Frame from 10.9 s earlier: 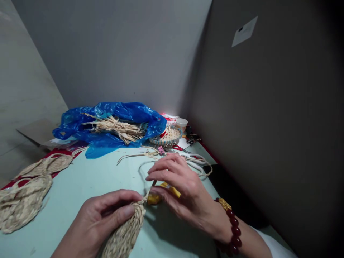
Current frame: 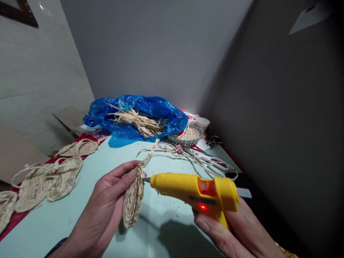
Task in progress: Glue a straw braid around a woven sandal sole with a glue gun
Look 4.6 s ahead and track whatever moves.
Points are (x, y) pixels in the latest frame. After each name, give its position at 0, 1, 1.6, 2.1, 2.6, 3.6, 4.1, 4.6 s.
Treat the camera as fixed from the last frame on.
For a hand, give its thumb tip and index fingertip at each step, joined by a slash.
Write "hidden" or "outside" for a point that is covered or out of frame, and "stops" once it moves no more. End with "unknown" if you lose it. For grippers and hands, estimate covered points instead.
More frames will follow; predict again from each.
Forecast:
woven straw sandal sole with braid tail: (133, 196) (128, 191) (143, 209) (157, 227) (154, 219) (149, 211) stops
yellow hot glue gun: (199, 192) (192, 175) (189, 188) (185, 182) stops
left hand: (140, 173)/(141, 161) (131, 169)/(131, 158) (155, 184)/(150, 171) (167, 197)/(162, 190) (162, 192)/(158, 183) (156, 186)/(147, 174) (159, 186)/(149, 176) (155, 181)/(146, 175)
right hand: (198, 222)/(205, 234) (196, 178)/(188, 197) (199, 178)/(211, 193) (191, 195)/(178, 197) (185, 206)/(178, 219) (169, 215)/(165, 231) (166, 217)/(165, 241) (165, 215)/(159, 214)

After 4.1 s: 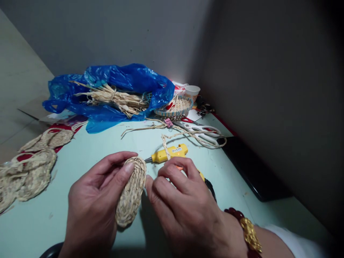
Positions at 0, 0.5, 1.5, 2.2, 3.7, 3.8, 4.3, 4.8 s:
woven straw sandal sole with braid tail: (131, 192) (127, 192) (151, 191) (152, 190) (151, 195) (155, 194) stops
left hand: (141, 164)/(131, 155) (134, 159)/(126, 155) (136, 166)/(140, 158) (136, 159)/(152, 164) (134, 148)/(131, 164) (132, 148)/(134, 155) (114, 148)/(111, 155) (113, 142)/(105, 165)
right hand: (152, 193)/(155, 215) (151, 191)/(146, 191) (170, 190)/(156, 186) (173, 189)/(164, 188) (162, 185)/(147, 172) (163, 172)/(153, 156) (213, 127)/(203, 119) (214, 133)/(204, 129)

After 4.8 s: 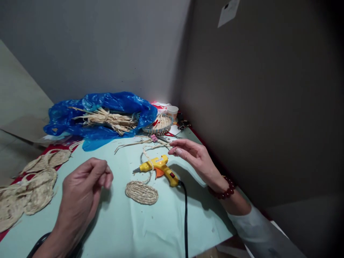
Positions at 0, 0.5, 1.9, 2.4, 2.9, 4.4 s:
woven straw sandal sole with braid tail: (141, 193) (141, 193) (141, 193) (141, 193) (141, 193) (134, 185)
left hand: (112, 159)/(107, 174) (200, 212)/(203, 230) (192, 192)/(186, 227) (132, 137)/(135, 156) (133, 148)/(129, 158) (131, 178)/(130, 179)
right hand: (175, 148)/(171, 145) (218, 183)/(206, 172) (205, 192)/(213, 218) (126, 147)/(128, 151) (132, 147)/(135, 151) (163, 149)/(168, 157)

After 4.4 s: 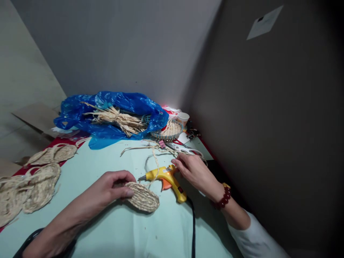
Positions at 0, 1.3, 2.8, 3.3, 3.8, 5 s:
woven straw sandal sole with braid tail: (141, 197) (146, 187) (119, 180) (119, 180) (110, 172) (125, 179)
yellow hot glue gun: (166, 178) (166, 178) (166, 178) (166, 178) (166, 178) (170, 164)
left hand: (137, 188)/(136, 189) (143, 178)/(138, 177) (118, 166)/(117, 169) (116, 166)/(116, 169) (110, 157)/(109, 159) (118, 162)/(115, 160)
right hand: (173, 159)/(178, 169) (149, 183)/(148, 186) (187, 165)/(178, 158) unknown

